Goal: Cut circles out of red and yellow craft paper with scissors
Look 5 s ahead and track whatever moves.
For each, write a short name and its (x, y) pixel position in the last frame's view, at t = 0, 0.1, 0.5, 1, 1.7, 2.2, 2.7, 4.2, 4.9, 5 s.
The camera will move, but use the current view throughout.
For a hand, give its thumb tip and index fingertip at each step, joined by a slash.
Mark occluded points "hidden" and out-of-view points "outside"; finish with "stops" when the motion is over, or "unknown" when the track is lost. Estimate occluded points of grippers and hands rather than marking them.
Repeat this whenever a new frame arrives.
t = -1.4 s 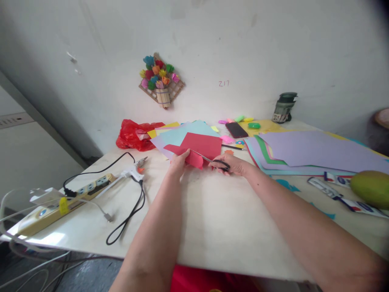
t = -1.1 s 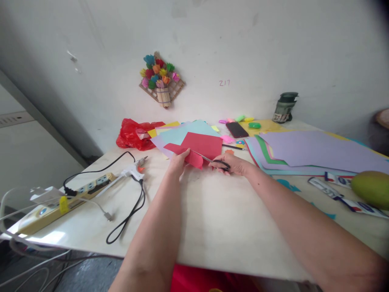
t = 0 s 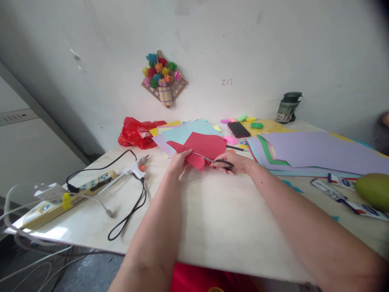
black-handled scissors: (216, 161) (216, 161) (215, 159) (215, 159) (215, 158) (214, 158) (213, 158) (238, 139) (219, 151) (218, 151)
left hand: (193, 149)/(191, 148) (192, 149)/(191, 148) (198, 150)/(198, 154) (205, 156)/(204, 159) (204, 153)/(203, 154) (204, 154)/(203, 154) (203, 154)/(202, 154) (188, 148)/(186, 147) (196, 151)/(194, 149) (196, 150)/(194, 149)
right hand: (212, 165)/(214, 170) (211, 165)/(215, 170) (211, 163)/(216, 168) (212, 161)/(217, 167) (210, 162)/(216, 167) (209, 163)/(217, 167) (210, 163)/(217, 167) (241, 133)/(227, 145) (216, 151)/(213, 155) (215, 151)/(213, 156)

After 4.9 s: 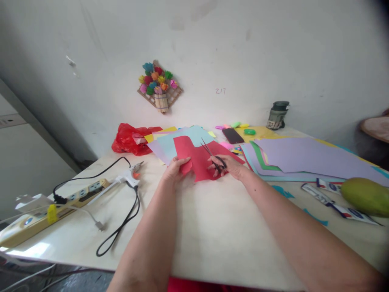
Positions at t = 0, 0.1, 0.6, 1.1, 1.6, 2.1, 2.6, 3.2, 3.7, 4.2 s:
black-handled scissors: (213, 157) (213, 157) (212, 162) (214, 168) (215, 169) (214, 169) (209, 169) stops
red craft paper sheet: (201, 159) (201, 159) (206, 157) (208, 155) (208, 156) (208, 156) (213, 152) (212, 152) stops
left hand: (191, 158)/(189, 156) (191, 157)/(189, 156) (192, 157)/(189, 155) (191, 155)/(190, 155) (191, 156)/(190, 157) (191, 156)/(189, 158) (192, 159)/(191, 156) (196, 160)/(196, 160) (194, 158)/(194, 158) (189, 154)/(187, 155)
right hand: (210, 158)/(208, 162) (210, 158)/(208, 162) (211, 160)/(206, 168) (213, 165)/(210, 176) (212, 165)/(212, 178) (210, 166)/(212, 178) (203, 163)/(204, 175) (204, 161)/(206, 172) (202, 163)/(208, 171) (201, 167)/(209, 171)

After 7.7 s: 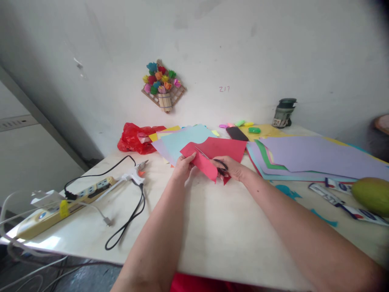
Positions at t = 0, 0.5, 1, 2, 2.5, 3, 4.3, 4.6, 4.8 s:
black-handled scissors: (216, 163) (216, 163) (215, 163) (213, 161) (211, 160) (213, 157) (227, 152) (217, 156) (216, 156)
red craft paper sheet: (219, 150) (219, 150) (220, 150) (224, 152) (229, 150) (229, 150) hidden (187, 142) (184, 143)
red paper strip: hidden hidden hidden (204, 170) (206, 172) (204, 170) hidden (185, 151) (186, 151)
right hand: (210, 163)/(215, 169) (210, 164)/(216, 168) (208, 166)/(215, 170) (207, 165)/(215, 169) (208, 163)/(216, 168) (209, 158)/(212, 165) (219, 151)/(222, 155) (209, 162)/(214, 158) (208, 163)/(212, 159)

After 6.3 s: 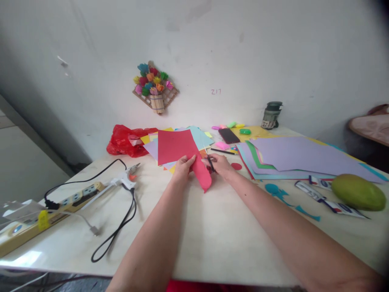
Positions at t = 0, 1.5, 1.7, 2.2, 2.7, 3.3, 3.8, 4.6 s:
right hand: (201, 162)/(204, 160) (202, 166)/(208, 170) stops

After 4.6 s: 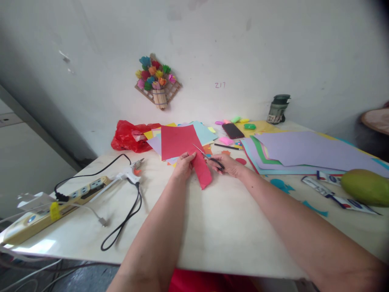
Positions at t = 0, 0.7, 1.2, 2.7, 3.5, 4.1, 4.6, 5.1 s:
red paper strip: (202, 170) (200, 169) (199, 170) (195, 170) stops

